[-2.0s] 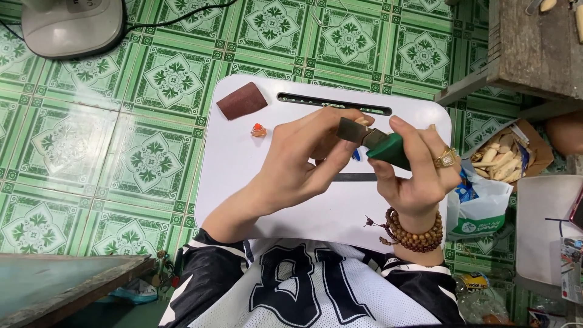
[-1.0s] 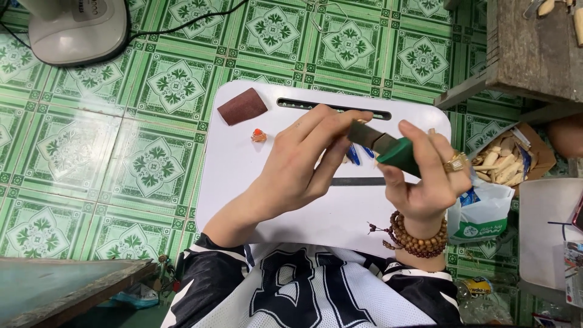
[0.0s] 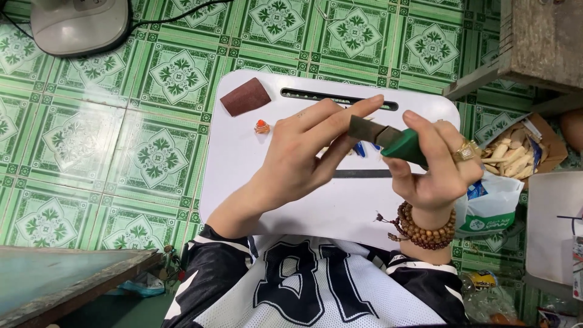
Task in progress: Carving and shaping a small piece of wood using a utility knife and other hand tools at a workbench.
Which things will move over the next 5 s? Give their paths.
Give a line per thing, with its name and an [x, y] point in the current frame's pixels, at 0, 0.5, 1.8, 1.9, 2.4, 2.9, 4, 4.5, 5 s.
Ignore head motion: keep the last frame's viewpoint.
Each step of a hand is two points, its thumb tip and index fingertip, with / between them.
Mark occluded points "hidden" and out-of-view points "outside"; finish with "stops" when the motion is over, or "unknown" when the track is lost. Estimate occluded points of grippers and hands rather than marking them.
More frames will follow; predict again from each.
green utility knife: [396, 142] [393, 150] [397, 153] [397, 153] [395, 155] [391, 154] [388, 149] stops
left hand: [355, 128]/[374, 101] [367, 152]/[380, 124] [365, 154]/[383, 130] [369, 162]/[385, 134] [368, 156]/[382, 133] [366, 156]/[381, 127] [365, 150]/[373, 131] [364, 150]/[374, 126] [368, 151]/[378, 115]
right hand: [395, 161]/[412, 116] [393, 166]/[413, 122] [394, 173]/[408, 125] [396, 173]/[409, 126] [395, 175]/[413, 127] [394, 174]/[411, 124] [386, 168]/[406, 123] [382, 168]/[405, 125] [388, 166]/[406, 119]

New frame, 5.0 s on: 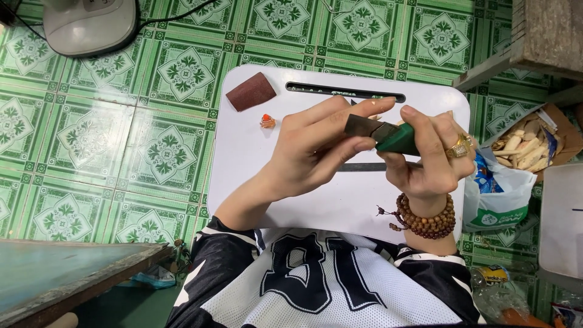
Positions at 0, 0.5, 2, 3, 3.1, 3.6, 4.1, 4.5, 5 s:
green utility knife: [394, 138] [391, 140] [403, 139] [409, 137] [422, 136] [395, 144] [405, 140] [394, 145] [394, 143]
left hand: [369, 140]/[379, 103] [365, 143]/[374, 120] [371, 130]/[384, 110] [368, 140]/[369, 118] [361, 137]/[372, 100] [360, 135]/[376, 102] [365, 139]/[368, 110] [351, 132]/[375, 112] [373, 144]/[380, 113]
right hand: [390, 155]/[409, 107] [389, 159]/[412, 114] [390, 154]/[405, 111] [404, 153]/[436, 110] [413, 152]/[440, 112] [392, 162]/[414, 117] [404, 158]/[430, 114] [393, 165]/[412, 118] [392, 161]/[415, 115]

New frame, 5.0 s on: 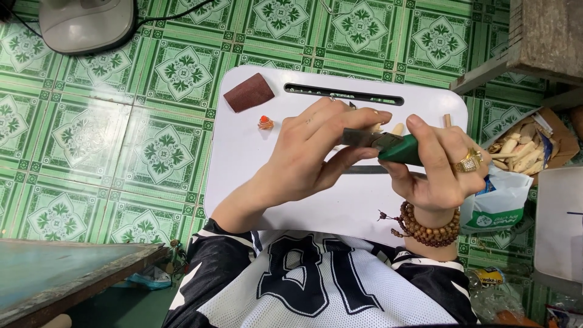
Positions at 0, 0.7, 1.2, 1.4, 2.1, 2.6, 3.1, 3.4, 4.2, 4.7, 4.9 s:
left hand: [373, 147]/[381, 118] [371, 146]/[378, 119] [369, 147]/[378, 122] [370, 145]/[377, 122] [368, 147]/[382, 119] [368, 140]/[380, 119] [366, 136]/[373, 118] [368, 138]/[374, 120] [370, 130]/[384, 112] [370, 137]/[382, 115] [370, 136]/[379, 117]
right hand: [392, 165]/[415, 119] [390, 163]/[415, 119] [389, 165]/[414, 122] [387, 162]/[415, 121] [389, 162]/[415, 121] [388, 161]/[415, 119] [380, 156]/[413, 118] [381, 157]/[412, 119] [381, 159]/[406, 112] [382, 156]/[408, 111] [378, 153]/[408, 111]

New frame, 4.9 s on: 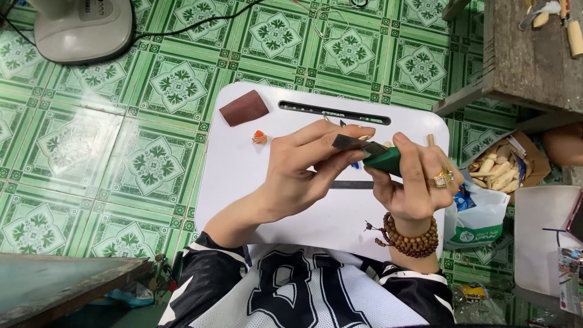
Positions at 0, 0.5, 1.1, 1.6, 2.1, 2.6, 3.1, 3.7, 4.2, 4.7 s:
green utility knife: [380, 156] [382, 159] [383, 159] [385, 160] [428, 133] [433, 138] [447, 157] [440, 157] [401, 182] [398, 185]
small carved wood piece: [364, 138] [365, 140] [368, 141] [364, 139] [361, 137] [364, 138] [390, 159] [369, 158] [373, 165] [371, 171]
left hand: [362, 151]/[371, 133] [363, 154]/[373, 138] [363, 161]/[372, 133] [359, 157]/[365, 152] [352, 140]/[366, 124] [357, 139]/[366, 125] [373, 161]/[384, 149] [361, 158]/[367, 151] [364, 168]/[383, 149] [364, 174]/[387, 154]
right hand: [370, 167]/[397, 129] [375, 174]/[397, 130] [379, 174]/[402, 137] [377, 176]/[408, 139] [423, 148]/[425, 116] [446, 151]/[423, 116] [395, 165]/[397, 155] [427, 179]/[432, 155] [394, 184]/[402, 161] [391, 181]/[398, 160]

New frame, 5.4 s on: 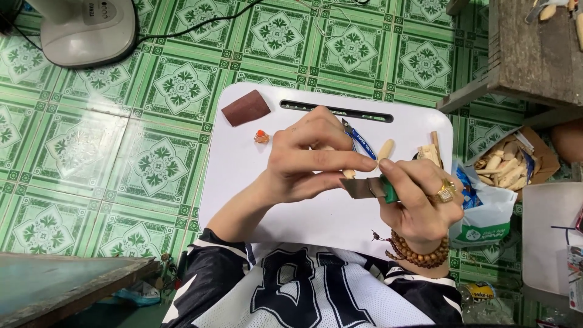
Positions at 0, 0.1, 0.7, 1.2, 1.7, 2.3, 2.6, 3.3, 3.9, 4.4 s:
green utility knife: [384, 189] [384, 188] [384, 193] [383, 193] [384, 193] [381, 190] [382, 189] [383, 183] [377, 187] [415, 146]
small carved wood piece: [349, 173] [348, 174] [352, 178] [353, 178] [354, 178] [346, 175] [356, 175] [349, 174] [346, 172] [307, 149]
left hand: [342, 180]/[369, 161] [341, 180]/[367, 163] [339, 183]/[371, 166] [346, 181]/[374, 168] [350, 181]/[372, 167] [338, 181]/[365, 165] [350, 176]/[375, 163] [350, 181]/[368, 161] [348, 175]/[362, 156] [318, 162]/[323, 136]
right hand: [377, 180]/[385, 161] [379, 179]/[385, 162] [385, 180]/[387, 169] [379, 185]/[387, 166] [375, 187]/[386, 167] [382, 182]/[387, 164] [379, 178]/[387, 161] [378, 191]/[389, 165] [378, 199]/[367, 169] [426, 150]/[409, 117]

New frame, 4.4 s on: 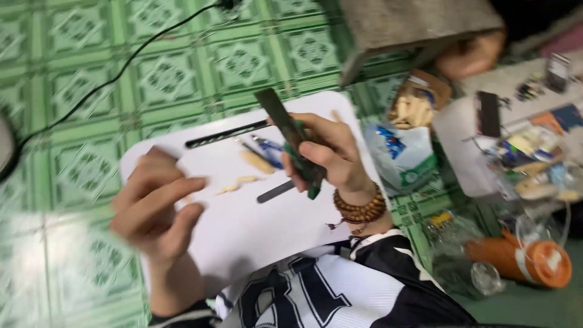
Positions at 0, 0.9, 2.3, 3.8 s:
green utility knife: [293, 146] [276, 112] [307, 90] [307, 126]
small carved wood piece: [200, 192] [125, 185] hidden [208, 172]
left hand: [199, 207]/[200, 178] [124, 188]/[138, 166] [162, 142]/[177, 132] [257, 126]/[260, 76]
right hand: [300, 146]/[278, 124] [288, 110]/[259, 81] [313, 88]/[293, 66] [304, 134]/[301, 114]

